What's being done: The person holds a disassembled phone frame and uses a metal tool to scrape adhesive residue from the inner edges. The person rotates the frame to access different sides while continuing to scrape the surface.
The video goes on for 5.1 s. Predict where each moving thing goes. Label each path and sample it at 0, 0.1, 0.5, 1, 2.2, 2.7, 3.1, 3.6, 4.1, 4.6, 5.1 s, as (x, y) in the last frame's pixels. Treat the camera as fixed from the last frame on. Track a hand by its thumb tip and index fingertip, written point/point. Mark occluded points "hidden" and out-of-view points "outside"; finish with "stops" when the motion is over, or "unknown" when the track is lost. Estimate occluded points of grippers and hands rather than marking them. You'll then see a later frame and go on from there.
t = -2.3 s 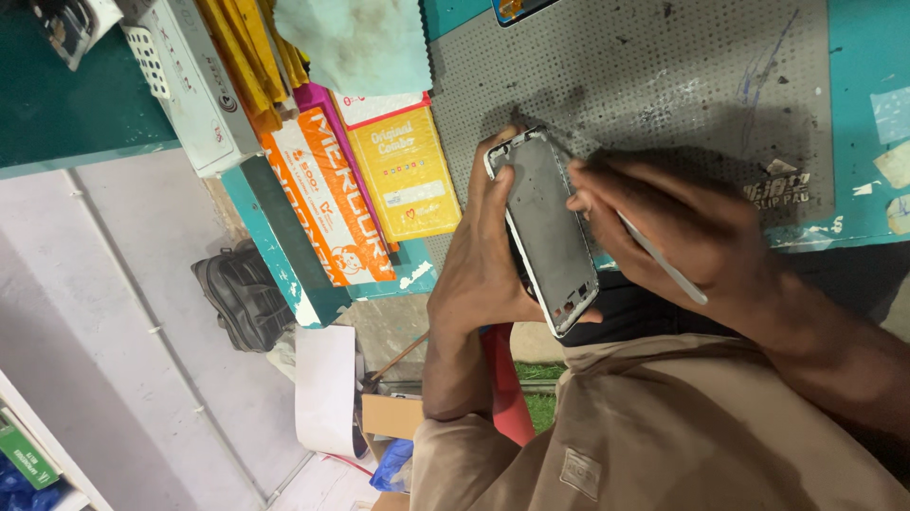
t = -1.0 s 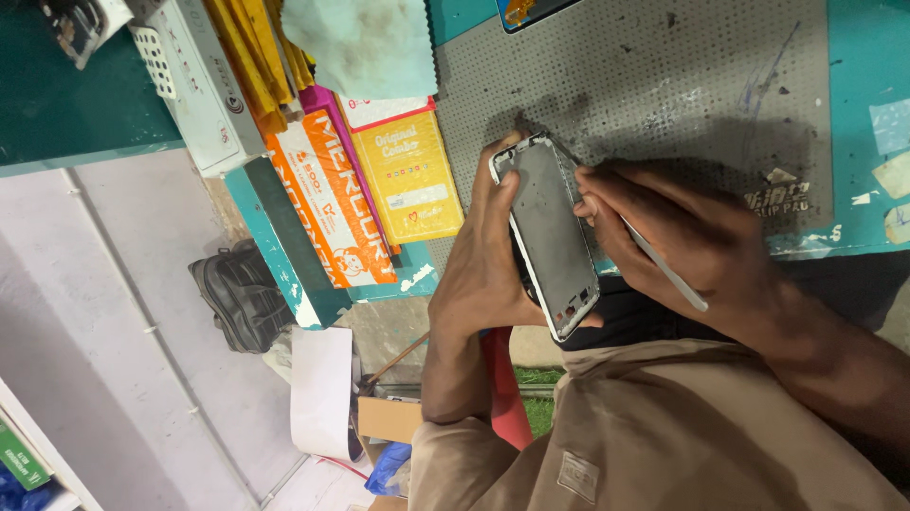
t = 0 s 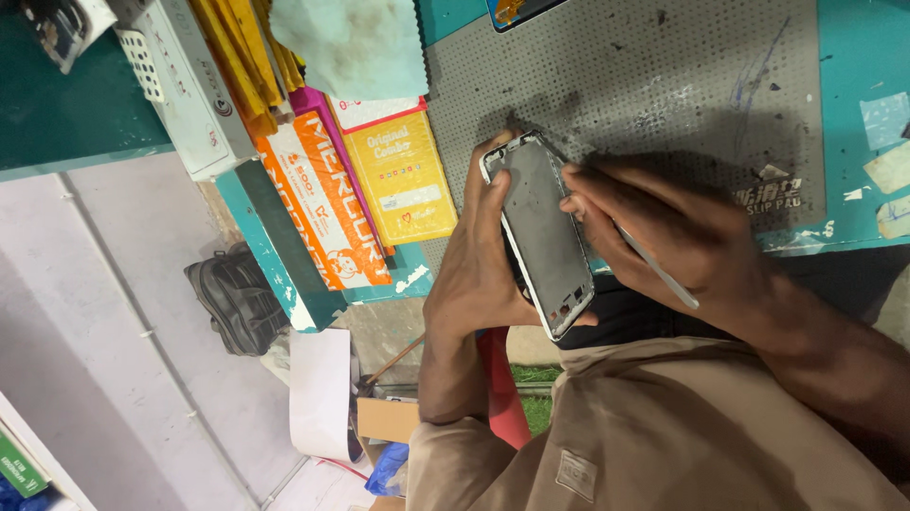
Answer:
white phone frame: (540, 236) (542, 232) (543, 234) (543, 234) (542, 237) (540, 237) (534, 239) (554, 265) (555, 342) (505, 356) (499, 363)
metal tweezers: (621, 230) (620, 226) (624, 230) (623, 227) (624, 235) (607, 254) (603, 254) (615, 313) (596, 361) (457, 347) (457, 347)
green and black toothbrush: hidden hidden hidden hidden hidden outside outside outside outside (737, 82) (785, 152)
left hand: (594, 322)/(500, 171) (593, 321)/(502, 169) (595, 321)/(502, 170) (597, 322)/(503, 170) (595, 325)/(502, 170) (589, 323)/(500, 167) (589, 324)/(494, 168) (594, 348)/(510, 196) (586, 430)/(508, 266) (540, 462)/(432, 266) (493, 501)/(450, 241)
right hand: (586, 208)/(582, 172) (589, 205)/(582, 167) (584, 209)/(583, 171) (584, 208)/(580, 167) (590, 207)/(580, 173) (584, 210)/(574, 175) (583, 207)/(571, 172) (601, 232)/(587, 194) (667, 304)/(592, 256) (644, 136)/(639, 82) (733, 226)/(609, 256)

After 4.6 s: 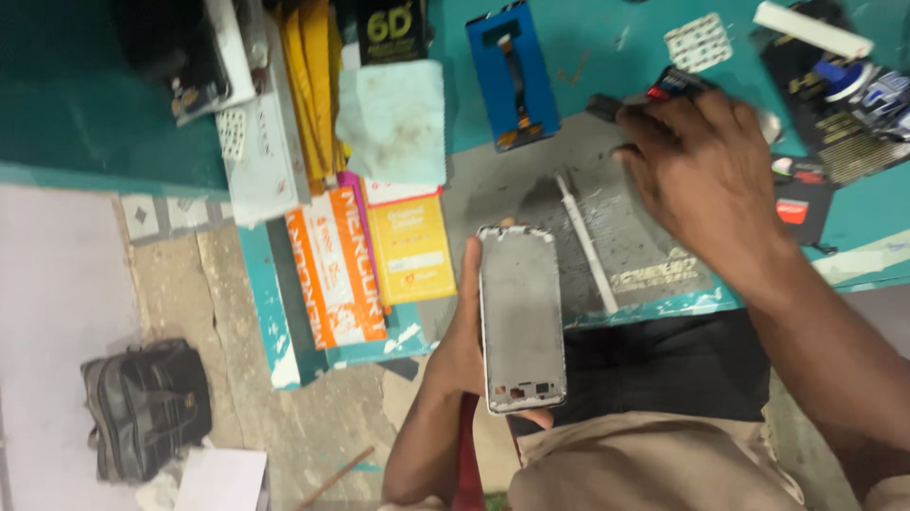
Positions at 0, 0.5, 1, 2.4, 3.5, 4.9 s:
white phone frame: (522, 319) (540, 293) (511, 290) (533, 304) (560, 344) (515, 273)
green and black toothbrush: (690, 131) (733, 142) (714, 167) (638, 209) (631, 199) (636, 234)
left hand: (543, 425)/(469, 237) (518, 433)/(512, 194) (505, 271)/(499, 192) (505, 406)/(498, 189) (506, 257)/(548, 209) (510, 405)/(484, 186)
right hand: (634, 158)/(636, 119) (707, 185)/(643, 187) (686, 202)/(615, 196) (623, 195)/(602, 169) (592, 210)/(571, 182) (646, 239)/(648, 239)

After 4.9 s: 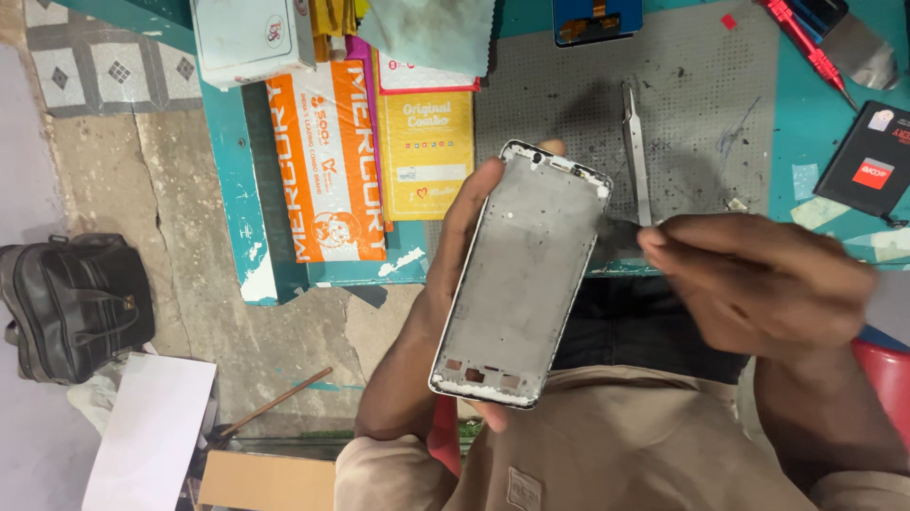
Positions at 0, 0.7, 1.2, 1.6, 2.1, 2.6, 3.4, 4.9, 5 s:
white phone frame: (520, 274) (535, 266) (542, 256) (543, 241) (524, 225) (530, 214) (561, 219) (558, 209) (557, 208)
metal tweezers: (637, 159) (637, 159) (637, 159) (637, 159) (637, 159) (637, 159) (698, 159) (786, 242) (788, 243)
green and black toothbrush: (654, 238) (611, 306) (609, 281) (612, 265) (702, 291) (797, 136) stops
left hand: (502, 423)/(494, 168) (539, 418)/(494, 180) (556, 399)/(497, 176) (559, 382)/(493, 166) (572, 349)/(462, 153) (588, 327)/(480, 151) (600, 321)/(539, 148) (602, 314)/(540, 144) (600, 309)/(541, 143)
right hand: (661, 245)/(670, 246) (640, 304)/(625, 303) (636, 283)/(637, 283) (620, 243)/(605, 243) (658, 303)/(641, 283) (659, 209)/(685, 180) (683, 208)/(711, 189) (774, 301)/(780, 278) (775, 304)/(780, 282)

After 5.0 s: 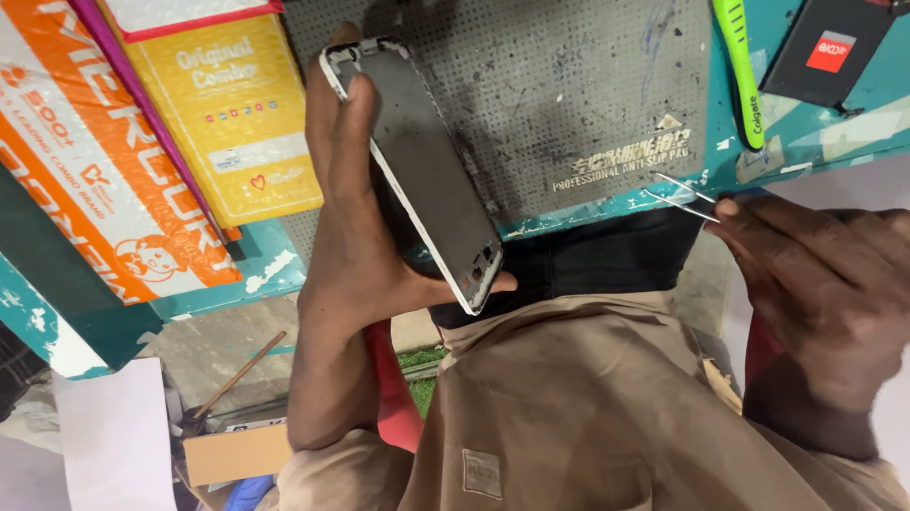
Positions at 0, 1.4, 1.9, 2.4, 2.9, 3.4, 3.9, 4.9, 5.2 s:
metal tweezers: (718, 214) (774, 200) (756, 201) (758, 205) (757, 202) (763, 210) (724, 223) (743, 216) (694, 236)
left hand: (506, 280)/(353, 85) (507, 269)/(358, 91) (508, 267)/(364, 93) (510, 266)/(365, 92) (506, 265)/(364, 95) (502, 265)/(362, 107) (510, 261)/(369, 106) (506, 266)/(368, 104) (506, 270)/(375, 95)
right hand: (715, 229)/(719, 207) (802, 220)/(798, 187) (758, 208)/(769, 192) (737, 234)/(761, 186) (786, 239)/(775, 191) (762, 228)/(777, 194) (707, 225)/(692, 170) (709, 241)/(724, 144) (705, 230)/(684, 216)

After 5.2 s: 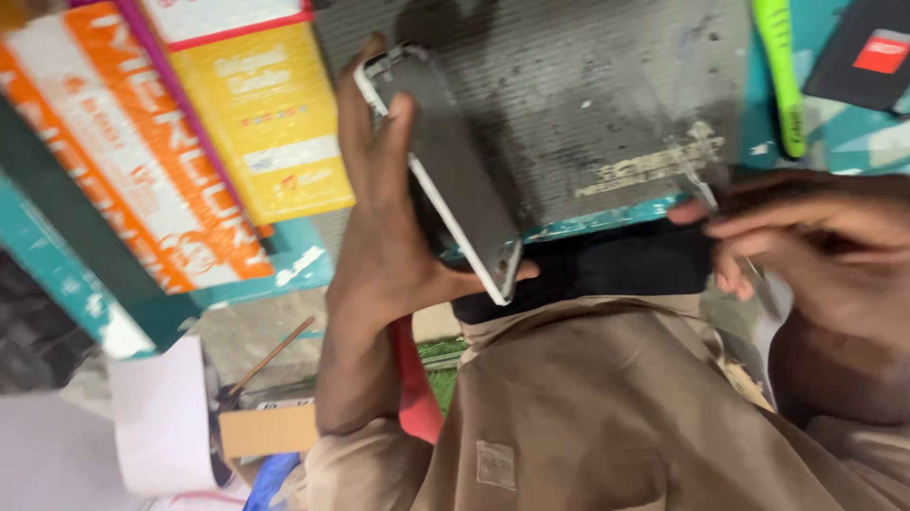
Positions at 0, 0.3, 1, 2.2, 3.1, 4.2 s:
white phone frame: (444, 170) (440, 163) (462, 119) (459, 102) stops
metal tweezers: (732, 238) (692, 243) (662, 273) (637, 267) (637, 266) (641, 258)
left hand: (530, 267)/(399, 94) (542, 259)/(363, 96) (539, 236)/(350, 22) (519, 218)/(373, 4) (529, 211)/outside (530, 206)/outside
right hand: (746, 232)/(723, 217) (712, 237)/(693, 188) (619, 261)/(621, 210) (610, 262)/(622, 221) (604, 244)/(615, 211) (615, 240)/(621, 207)

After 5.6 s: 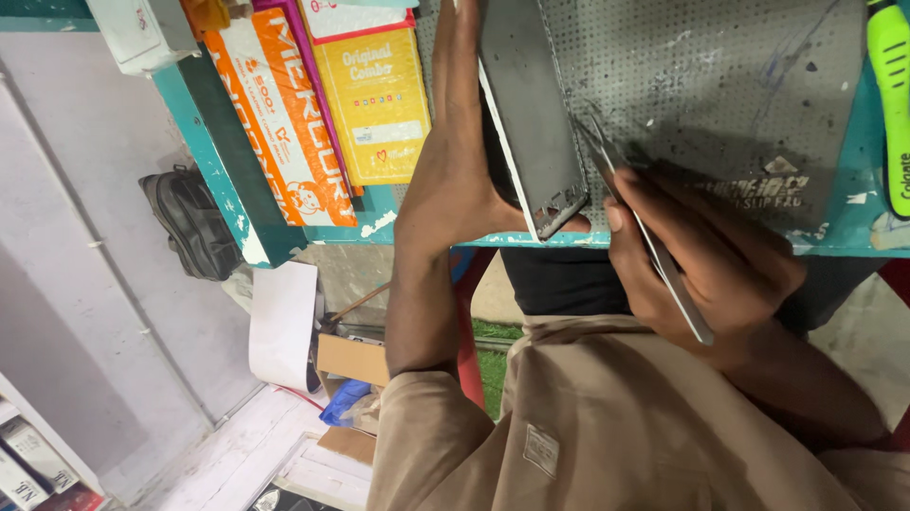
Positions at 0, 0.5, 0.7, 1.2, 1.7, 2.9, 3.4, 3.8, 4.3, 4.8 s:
white phone frame: (530, 108) (530, 105) (522, 101) (523, 98) (524, 102) (514, 102) stops
metal tweezers: (644, 234) (640, 228) (649, 221) (646, 223) (646, 221) (648, 292) (656, 297) (646, 218) (641, 178) (712, 269)
left hand: (589, 224)/(464, 7) (589, 223)/(465, 5) (591, 223)/outside (591, 222)/outside (590, 220)/(454, 3) (581, 224)/(440, 1) (582, 224)/(434, 9) (579, 228)/(440, 9) stops
right hand: (613, 195)/(627, 158) (610, 184)/(619, 154) (612, 197)/(622, 164) (612, 207)/(622, 173) (604, 198)/(609, 165) (620, 260)/(623, 224) (614, 264)/(617, 220) (607, 201)/(599, 152) (603, 163)/(605, 131) (652, 259)/(651, 225)

